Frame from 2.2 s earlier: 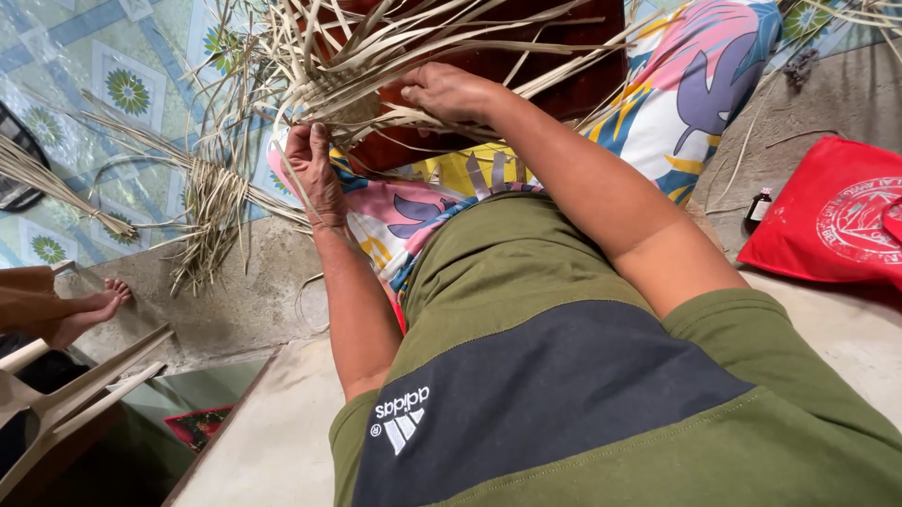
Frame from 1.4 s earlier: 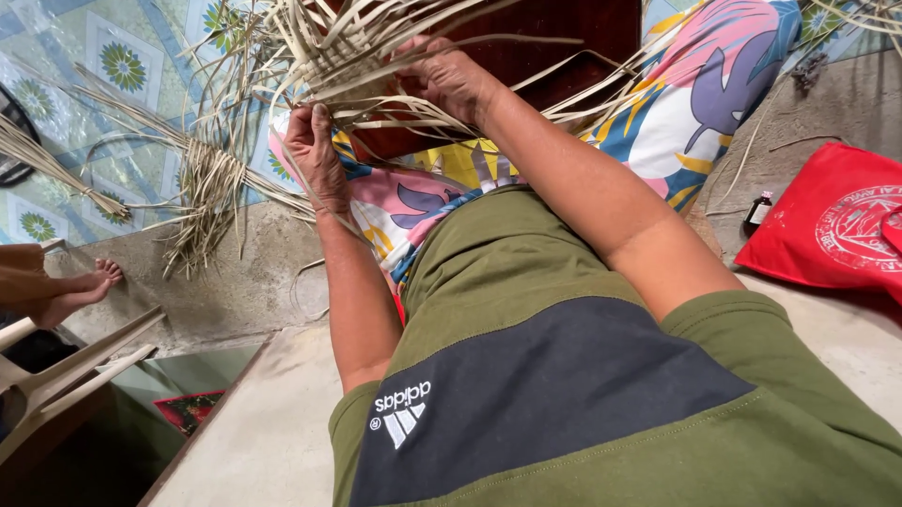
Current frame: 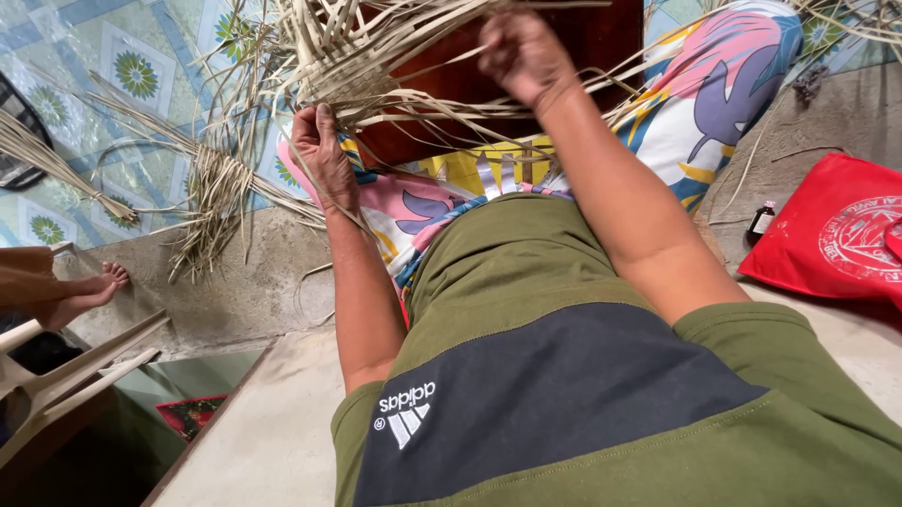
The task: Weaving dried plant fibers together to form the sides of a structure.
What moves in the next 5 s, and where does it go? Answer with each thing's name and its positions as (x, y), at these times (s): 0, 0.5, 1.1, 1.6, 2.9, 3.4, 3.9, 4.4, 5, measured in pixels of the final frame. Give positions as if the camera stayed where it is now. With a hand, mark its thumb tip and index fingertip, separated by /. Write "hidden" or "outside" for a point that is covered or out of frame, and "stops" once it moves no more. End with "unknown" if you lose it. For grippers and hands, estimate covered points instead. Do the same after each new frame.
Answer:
partly woven dried-fiber basket: (345, 77) (352, 78) (347, 84) (353, 75) (371, 83) (360, 77) (350, 76) stops
left hand: (325, 109)/(332, 116) (333, 107)/(336, 109) (327, 112)/(333, 122) (333, 108)/(341, 113) (342, 120)/(344, 125) (337, 115)/(336, 120) (345, 111)/(343, 102) (335, 113)/(336, 111) (320, 112)/(320, 117)
right hand: (494, 20)/(498, 21) (552, 9)/(539, 31) (403, 89)/(397, 85) (421, 65)/(408, 62) (433, 70)/(426, 74) (434, 62)/(428, 64) (429, 67)/(438, 75) (415, 85)/(418, 79) (421, 68)/(422, 73)

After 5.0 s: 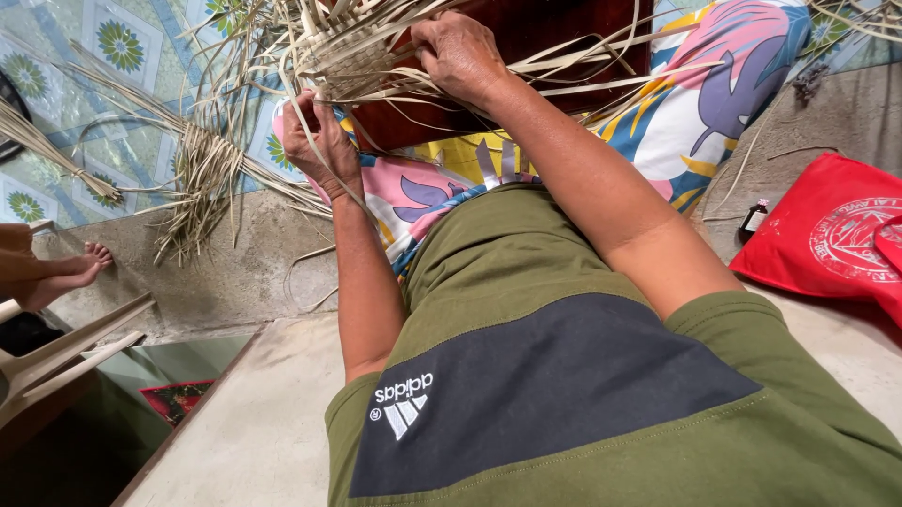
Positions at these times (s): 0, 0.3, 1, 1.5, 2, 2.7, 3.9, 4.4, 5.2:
partly woven dried-fiber basket: (352, 61) (356, 62) (347, 56) (343, 53) (325, 47) (322, 46) (330, 43) stops
left hand: (321, 92)/(320, 97) (320, 97)/(324, 103) (312, 97)/(312, 98) (326, 88)/(336, 103) (308, 87)/(316, 84) (305, 87)/(315, 83) (312, 85)/(319, 82) (315, 81)/(318, 81) (298, 82)/(300, 94)
right hand: (426, 49)/(427, 55) (433, 51)/(433, 59) (431, 49)/(428, 55) (421, 54)/(423, 57) (430, 62)/(378, 47) (401, 69)/(382, 58) (389, 81)/(386, 83) (393, 67)/(373, 61) (407, 70)/(379, 65)

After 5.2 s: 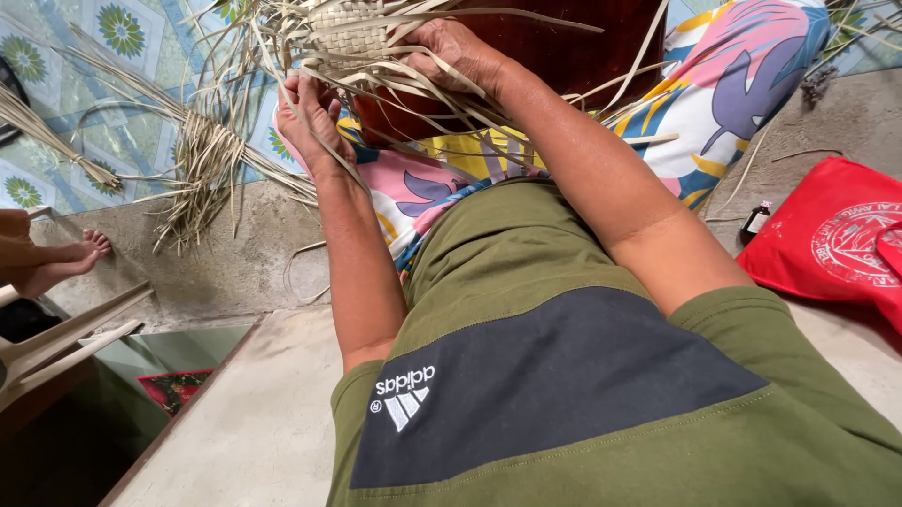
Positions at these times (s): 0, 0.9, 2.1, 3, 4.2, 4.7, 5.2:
left hand: (306, 71)/(307, 83) (333, 88)/(324, 76) (337, 73)/(325, 63) (314, 63)/(315, 72) (300, 66)/(311, 73) (342, 68)/(338, 88) (365, 77)/(358, 75)
right hand: (417, 62)/(389, 56) (410, 56)/(402, 60) (405, 56)/(398, 58) (420, 62)/(407, 61) (427, 67)/(405, 57) (419, 68)/(399, 57) (405, 66)/(391, 59)

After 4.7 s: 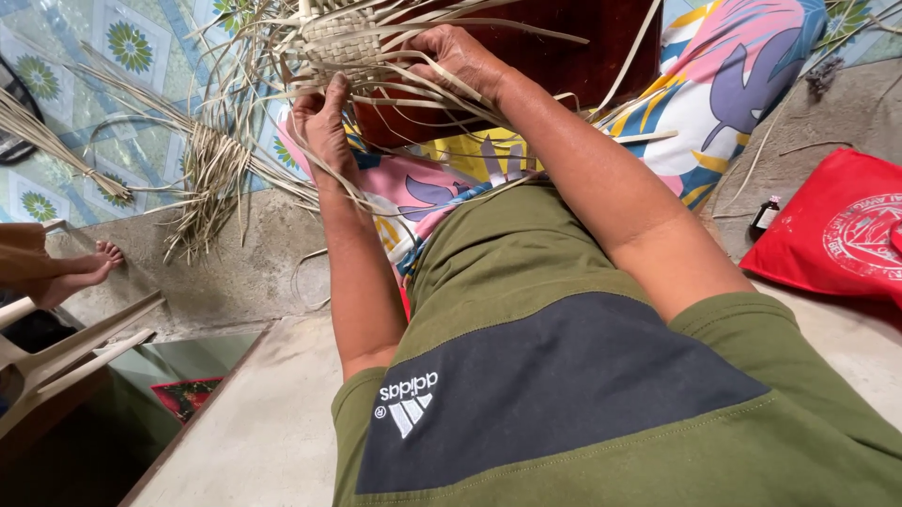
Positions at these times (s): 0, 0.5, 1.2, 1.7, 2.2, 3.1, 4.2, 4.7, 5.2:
partly woven dried-fiber basket: (342, 42) (343, 48) (342, 47) (346, 42) (334, 50) (336, 62) (342, 37) (341, 30) (343, 28)
left hand: (339, 79)/(336, 99) (362, 87)/(355, 85) (365, 83)/(346, 84) (369, 79)/(348, 90) (349, 91)/(359, 93) (300, 96)/(339, 109) (371, 81)/(371, 82) (343, 70)/(368, 81) (355, 65)/(369, 78)
right hand: (415, 77)/(395, 66) (401, 75)/(387, 69) (415, 63)/(389, 57) (398, 24)/outside (319, 99)/(288, 65) outside (402, 69)/(391, 24) (387, 102)/(397, 42) (407, 88)/(397, 74)

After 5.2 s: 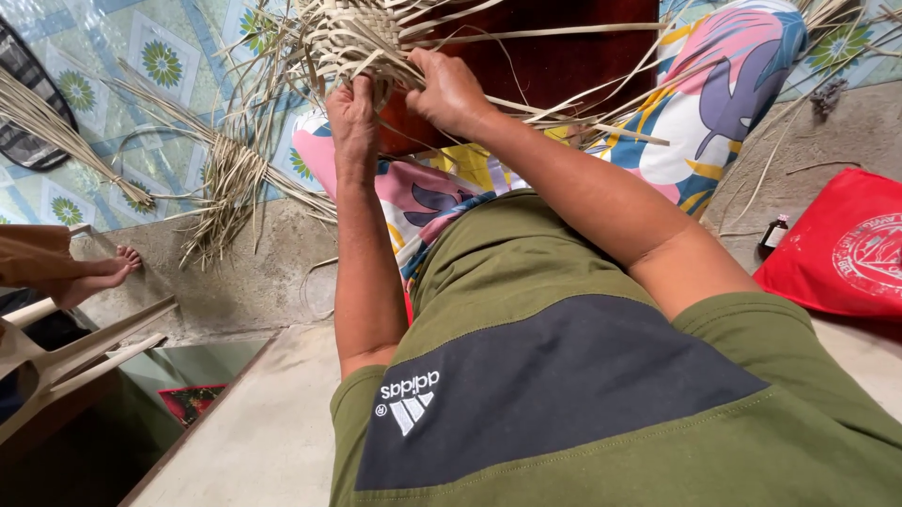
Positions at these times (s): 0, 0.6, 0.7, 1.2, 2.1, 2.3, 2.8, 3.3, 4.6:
partly woven dried-fiber basket: (359, 39) (373, 35) (374, 27) (366, 28) (361, 28) (372, 25) (413, 27) (467, 64) (447, 77)
left hand: (369, 74)/(382, 87) (408, 85)/(406, 87) (412, 80)/(409, 75) (416, 57)/(401, 56) (402, 59)/(398, 55) (414, 69)/(406, 57) unknown
right hand: (418, 96)/(409, 83) (450, 56)/(447, 53) (444, 54)/(440, 49) (408, 49)/(396, 26) (428, 49)/(422, 41) (452, 33)/(421, 25) (493, 86)/(484, 86) (500, 83)/(508, 87) (474, 71)/(466, 71)

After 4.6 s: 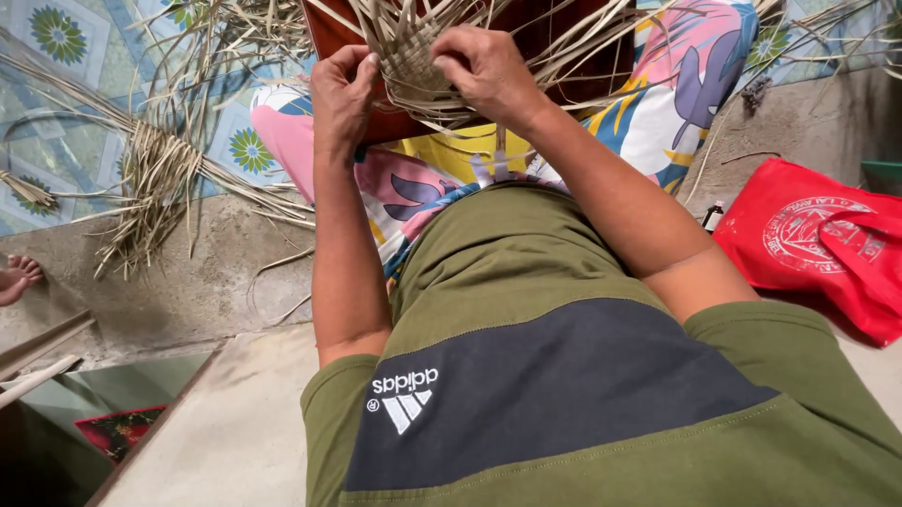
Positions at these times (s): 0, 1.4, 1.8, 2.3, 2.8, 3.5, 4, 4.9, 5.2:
partly woven dried-fiber basket: (413, 66) (414, 78) (413, 84) (416, 82) (409, 84) (412, 69) (408, 80) (408, 85) (410, 76)
left hand: (377, 60)/(385, 55) (387, 72)/(385, 55) (388, 63)/(392, 62) (388, 65)/(386, 52) (380, 63)/(377, 56) (375, 61)/(376, 56) (382, 69)/(380, 58) (388, 67)/(391, 83) (386, 58)/(395, 72)
right hand: (441, 61)/(434, 60) (380, 47)/(370, 42) (418, 79)/(408, 77) (398, 47)/(384, 31) (405, 56)/(397, 71) (458, 73)/(443, 72) (388, 50)/(381, 44) (383, 68)/(373, 61) (366, 19)/(359, 26)

